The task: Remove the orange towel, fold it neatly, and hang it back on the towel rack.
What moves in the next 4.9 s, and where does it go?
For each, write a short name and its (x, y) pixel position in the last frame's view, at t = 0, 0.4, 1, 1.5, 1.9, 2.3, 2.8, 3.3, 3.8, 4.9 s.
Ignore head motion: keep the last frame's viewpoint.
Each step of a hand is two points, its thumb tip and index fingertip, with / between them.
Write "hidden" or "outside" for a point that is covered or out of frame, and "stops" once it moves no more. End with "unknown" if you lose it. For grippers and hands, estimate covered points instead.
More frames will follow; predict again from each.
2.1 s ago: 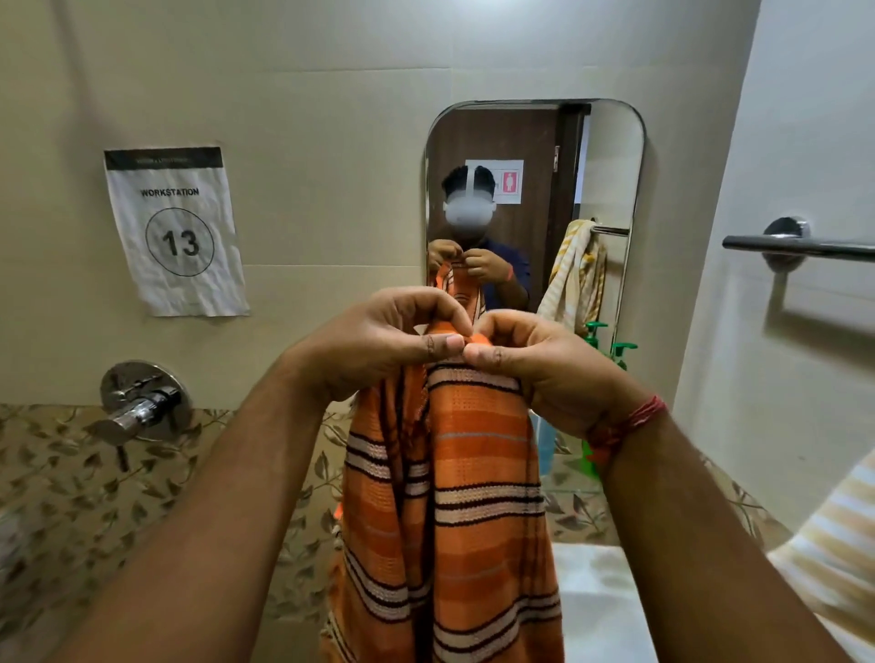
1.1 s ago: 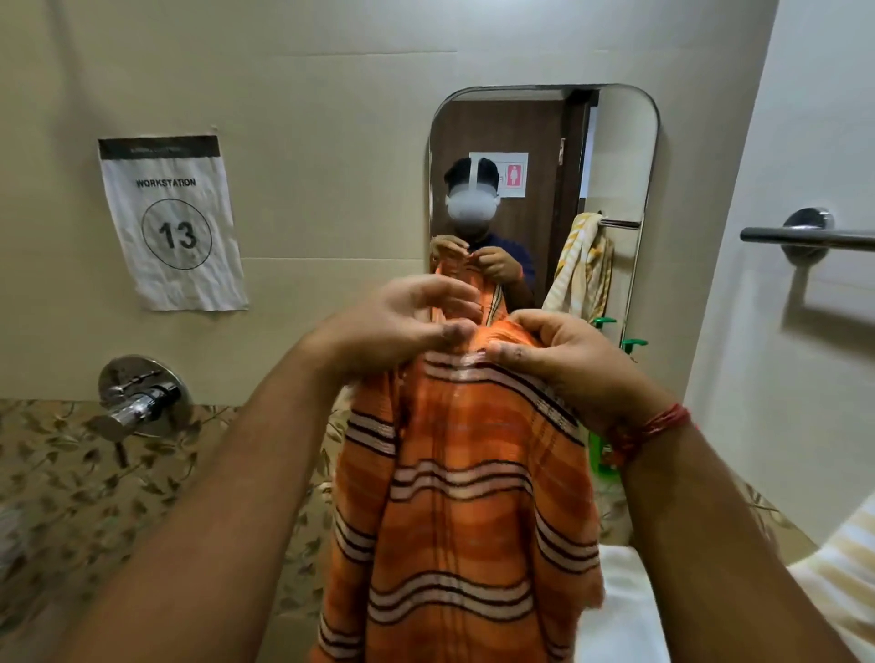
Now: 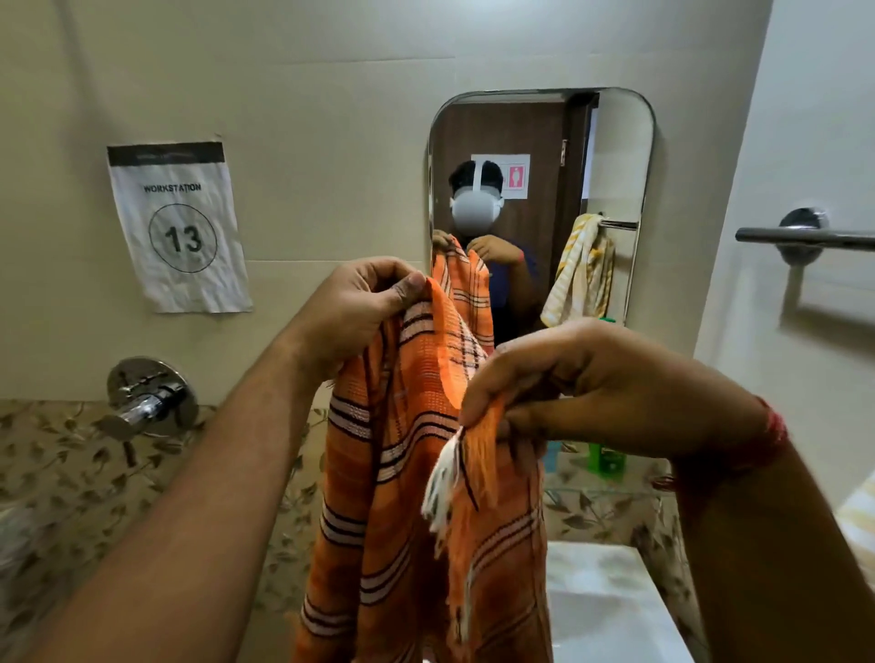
orange striped towel: (421, 485) (457, 491) (492, 507) (454, 460) (447, 449) (460, 461) (476, 479) (476, 465) (470, 501) (438, 497)
left hand: (424, 275)/(431, 290) (422, 283)/(431, 297) (408, 321)/(443, 260) (401, 293)/(403, 297) (365, 278)/(362, 231) (396, 286)/(404, 263) (420, 313)/(418, 327) (405, 309)/(406, 303) (381, 253)/(387, 247) (455, 309)/(453, 307)
right hand: (503, 414)/(469, 404) (534, 320)/(554, 355) (495, 311)/(483, 292) (470, 285)/(463, 300) (476, 287)/(464, 300) (464, 301)/(456, 314) (470, 313)/(459, 327) (484, 302)/(473, 314) (501, 341)/(466, 307) (463, 305)/(477, 323)

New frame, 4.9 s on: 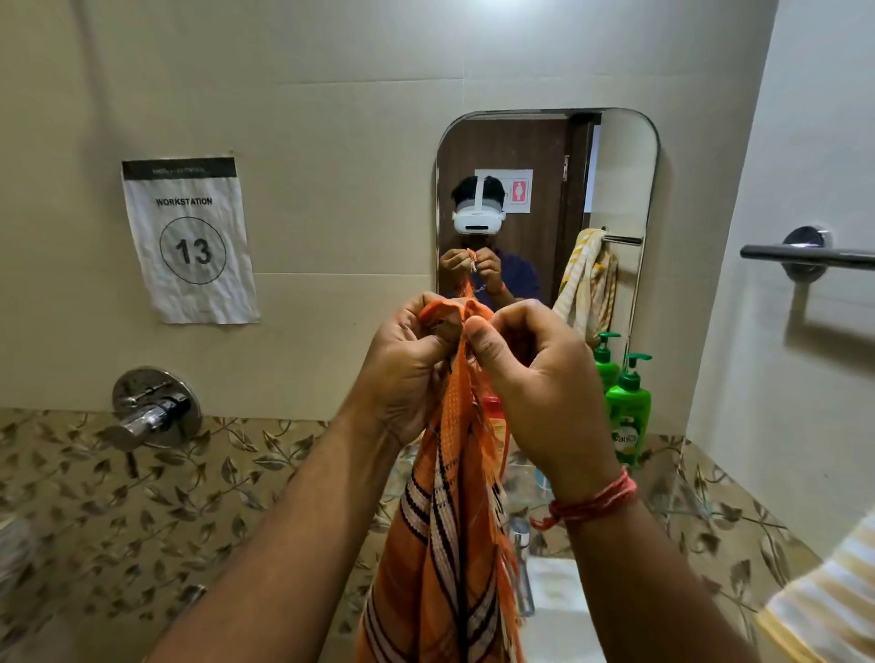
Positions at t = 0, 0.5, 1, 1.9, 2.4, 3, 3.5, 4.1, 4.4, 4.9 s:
orange striped towel: (448, 513) (458, 516) (484, 515) (476, 519) (503, 519) (473, 524) (475, 515) (467, 519) (453, 514) (421, 505)
left hand: (465, 324)/(464, 322) (467, 321)/(477, 313) (475, 333)/(485, 332) (475, 343)/(473, 342) (493, 356)/(503, 354) (478, 340)/(486, 347) (488, 330)/(484, 330) (485, 310)/(475, 321) (469, 304)/(462, 315) (434, 278)/(428, 290)
right hand: (474, 320)/(487, 338) (510, 325)/(492, 332) (500, 317)/(492, 334) (523, 328)/(510, 335) (503, 323)/(499, 331) (485, 349)/(480, 339) (501, 329)/(509, 313) (492, 328)/(489, 326) (480, 350)/(460, 344) (424, 377)/(405, 388)

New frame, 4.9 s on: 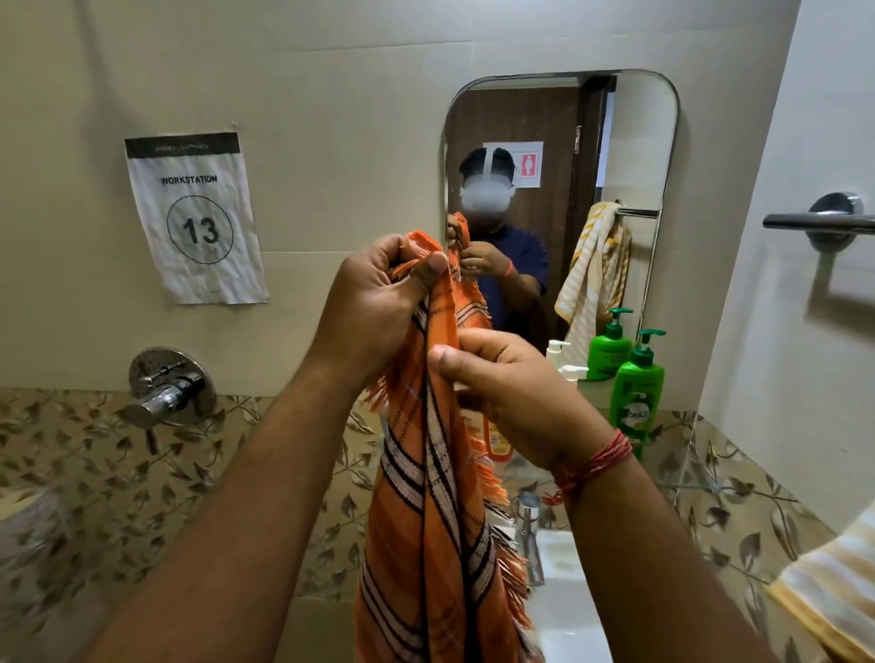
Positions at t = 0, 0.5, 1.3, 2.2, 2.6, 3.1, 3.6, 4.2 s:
orange striped towel: (435, 478) (365, 462) (377, 494) (331, 550) (325, 538) (321, 528) (298, 487) (290, 523)
left hand: (445, 252)/(439, 264) (348, 202)/(347, 222) (395, 282)/(398, 294) (368, 304)/(363, 318) (341, 296)/(338, 304) (370, 290)/(367, 302) (242, 204)/(254, 226) (293, 240)/(298, 261)
right hand: (436, 353)/(417, 364) (391, 494)/(400, 510) (426, 322)/(400, 320) (363, 353)/(365, 354) (358, 327)/(347, 337) (335, 351)/(315, 351) (326, 557)/(325, 530) (329, 447)/(345, 416)

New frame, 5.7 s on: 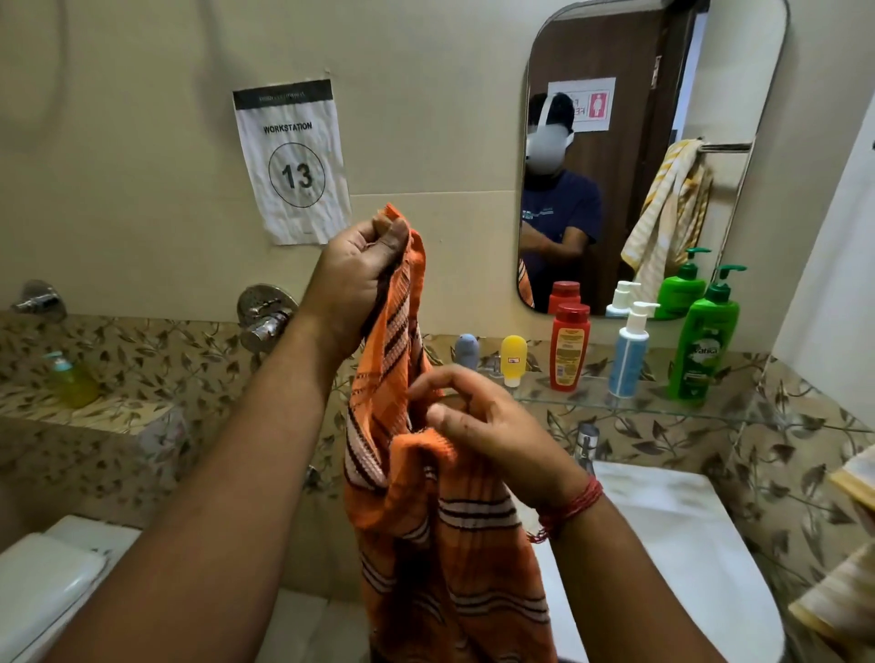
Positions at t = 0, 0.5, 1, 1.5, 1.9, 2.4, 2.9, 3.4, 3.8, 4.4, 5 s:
orange striped towel: (431, 485) (444, 462) (475, 473) (464, 413) (482, 389) (450, 404) (426, 423) (440, 398) (452, 402) (508, 428) (489, 410)
left hand: (404, 226)/(413, 242) (481, 254)/(478, 273) (489, 237)/(486, 254) (449, 188)/(454, 206) (386, 162)/(395, 171) (436, 150)/(437, 169) (464, 144)/(464, 163) (433, 133)/(435, 156) (366, 166)/(367, 186) (508, 298)/(508, 307) (474, 229)/(472, 232)
right hand: (426, 414)/(412, 402) (469, 310)/(453, 324) (468, 316)/(461, 310) (512, 250)/(508, 258) (554, 309)/(544, 311) (490, 346)/(465, 343) (416, 393)/(411, 382) (455, 423)/(456, 439) (546, 353)/(543, 366) (505, 300)/(503, 305) (522, 401)/(495, 416)

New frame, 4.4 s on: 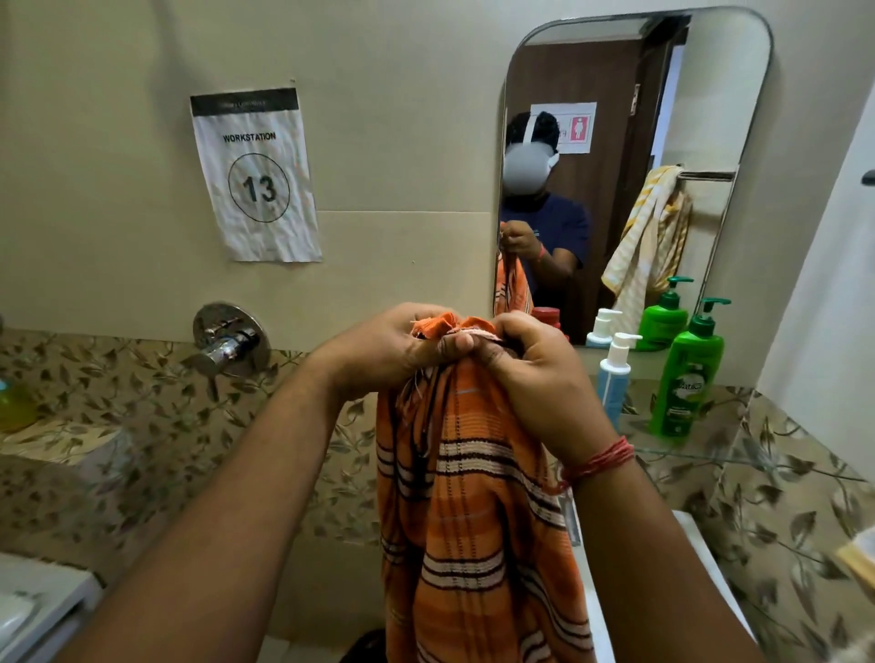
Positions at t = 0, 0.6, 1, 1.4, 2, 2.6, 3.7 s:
orange striped towel: (472, 492) (448, 473) (459, 529) (472, 541) (461, 518) (479, 518) (466, 497)
left hand: (474, 339)/(475, 346) (436, 258)/(433, 262) (491, 367)/(507, 332) (484, 398)/(490, 389) (428, 357)/(430, 341) (423, 350)/(419, 339) (411, 328)/(410, 317)
right hand: (471, 339)/(469, 345) (486, 466)/(459, 473) (451, 414)/(471, 422) (464, 437)/(480, 438) (508, 515)/(495, 500) (540, 439)/(538, 421) (568, 432)/(538, 401)

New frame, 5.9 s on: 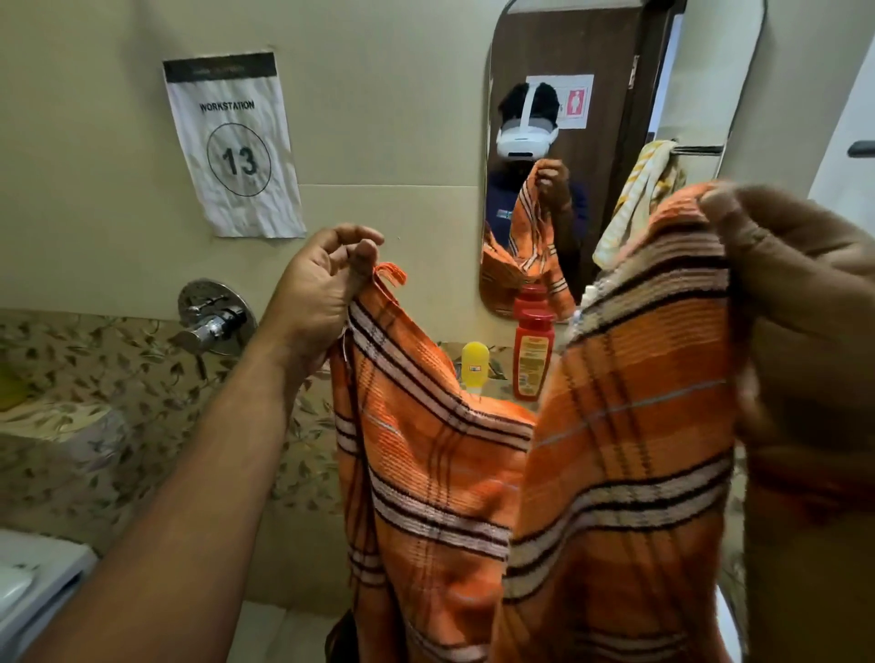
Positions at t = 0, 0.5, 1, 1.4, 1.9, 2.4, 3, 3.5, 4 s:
orange striped towel: (533, 478) (462, 532) (424, 532) (428, 564) (458, 546) (477, 531) (490, 533) (454, 495) (398, 473)
left hand: (372, 240)/(379, 236) (412, 281)/(419, 298) (437, 311)/(458, 328) (440, 334)/(453, 340) (468, 368)/(474, 384) (494, 353)/(517, 359) (499, 368)/(518, 377) (396, 300)/(406, 316) (342, 267)/(356, 277)

